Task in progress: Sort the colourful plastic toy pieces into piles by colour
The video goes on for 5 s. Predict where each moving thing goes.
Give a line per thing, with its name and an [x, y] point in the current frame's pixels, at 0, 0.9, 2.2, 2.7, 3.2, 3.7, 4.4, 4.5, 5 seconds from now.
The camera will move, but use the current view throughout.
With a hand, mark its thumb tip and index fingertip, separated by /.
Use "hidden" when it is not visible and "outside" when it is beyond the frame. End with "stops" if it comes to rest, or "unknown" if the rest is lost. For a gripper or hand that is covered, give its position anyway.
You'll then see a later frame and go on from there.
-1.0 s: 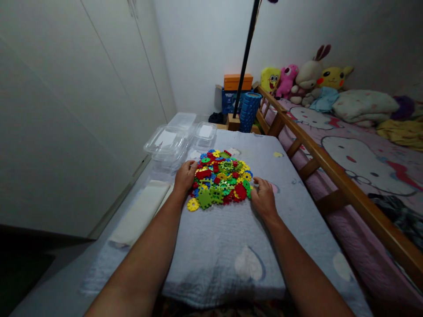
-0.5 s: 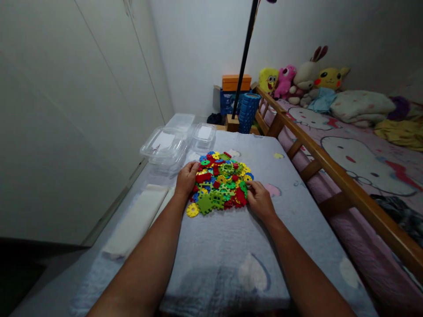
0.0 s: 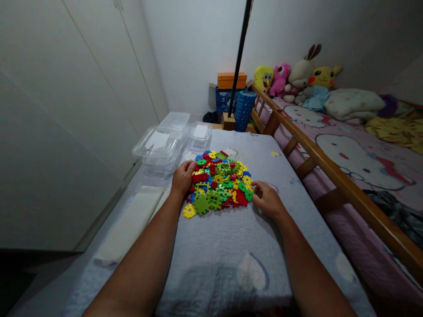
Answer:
green round disc: [249, 194] [254, 187] [273, 176] stops
yellow round disc: hidden [247, 180] [247, 180] [250, 180] [267, 161] stops
right hand: [255, 196]/[250, 187] [257, 185]/[257, 184] [252, 180]/[250, 173] [250, 181]/[247, 178] [271, 161]/[270, 160] [271, 166]/[269, 163] [258, 167]/[258, 163] [259, 168]/[258, 164] [247, 174]/[246, 170]

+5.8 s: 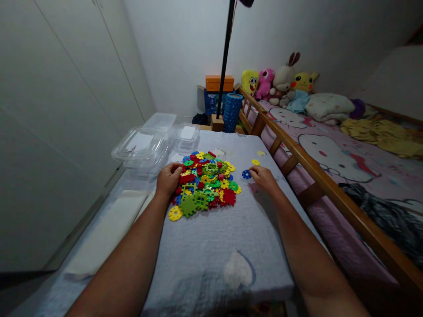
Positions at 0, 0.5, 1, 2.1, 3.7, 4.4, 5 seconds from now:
blue round disc: [247, 174] [268, 203] stops
yellow round disc: hidden hidden [232, 168] [232, 168] [257, 161] [259, 164] [259, 164]
yellow round disc: hidden hidden hidden hidden hidden [232, 165] [264, 161]
right hand: [249, 172]/[245, 175] [269, 196]/[266, 197] [261, 183]/[256, 180] [238, 167]/[235, 164] [255, 163]/[250, 160] [233, 168]/[228, 163] [269, 162]/[266, 160]

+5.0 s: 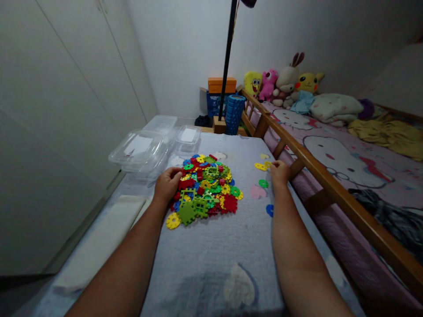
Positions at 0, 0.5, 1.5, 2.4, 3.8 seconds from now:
right hand: [273, 166]/[270, 164] [268, 169]/[264, 168] [227, 175]/[219, 162] [226, 182]/[225, 177] unknown

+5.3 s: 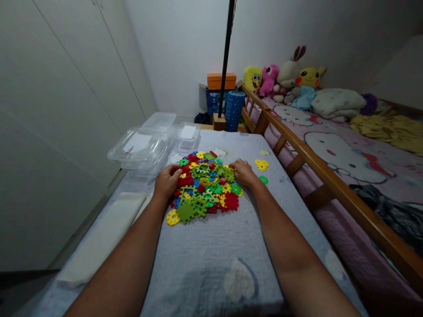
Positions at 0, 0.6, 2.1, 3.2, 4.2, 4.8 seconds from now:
yellow round disc: [231, 168] [258, 163] stops
olive green toothed square: [229, 174] [229, 174] [231, 174] [235, 168] [251, 148] [250, 147]
right hand: [235, 171]/[228, 168] [259, 163]/[257, 161] [232, 178]/[229, 174] [236, 167]/[237, 163] [254, 150]/[254, 146] [247, 154]/[245, 152]

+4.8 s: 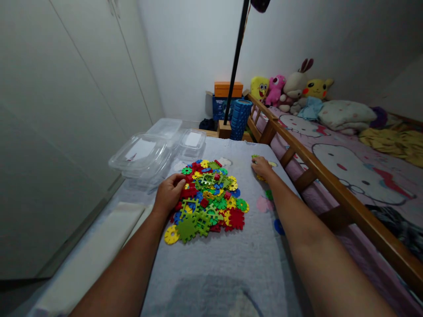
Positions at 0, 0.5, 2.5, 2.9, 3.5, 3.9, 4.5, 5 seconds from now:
olive green toothed square: hidden hidden [265, 152] [260, 155] [258, 158] [258, 158] [258, 158] hidden
olive green toothed square: hidden hidden [214, 180] [214, 180] [214, 180] [214, 179] [235, 163] [254, 158]

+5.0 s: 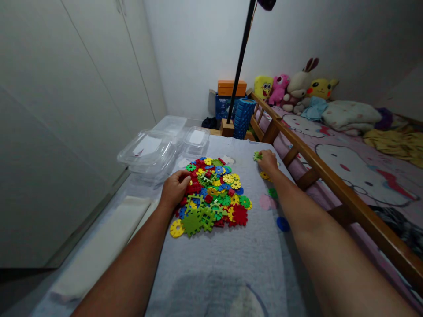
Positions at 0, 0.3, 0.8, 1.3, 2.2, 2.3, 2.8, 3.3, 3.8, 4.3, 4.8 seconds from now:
olive green toothed square: hidden hidden hidden [211, 173] [252, 158] [257, 157] stops
small red piece: hidden hidden hidden hidden hidden hidden hidden hidden hidden [232, 177] [235, 151]
right hand: [260, 160]/[258, 156] [261, 161]/[258, 157] [221, 178]/[210, 168] [218, 182]/[205, 171] [253, 163]/[252, 159] [259, 161]/[258, 158] [264, 162]/[266, 158] [263, 160]/[262, 154] [233, 192]/[231, 190] [233, 178]/[232, 175] [235, 154]/[234, 152]

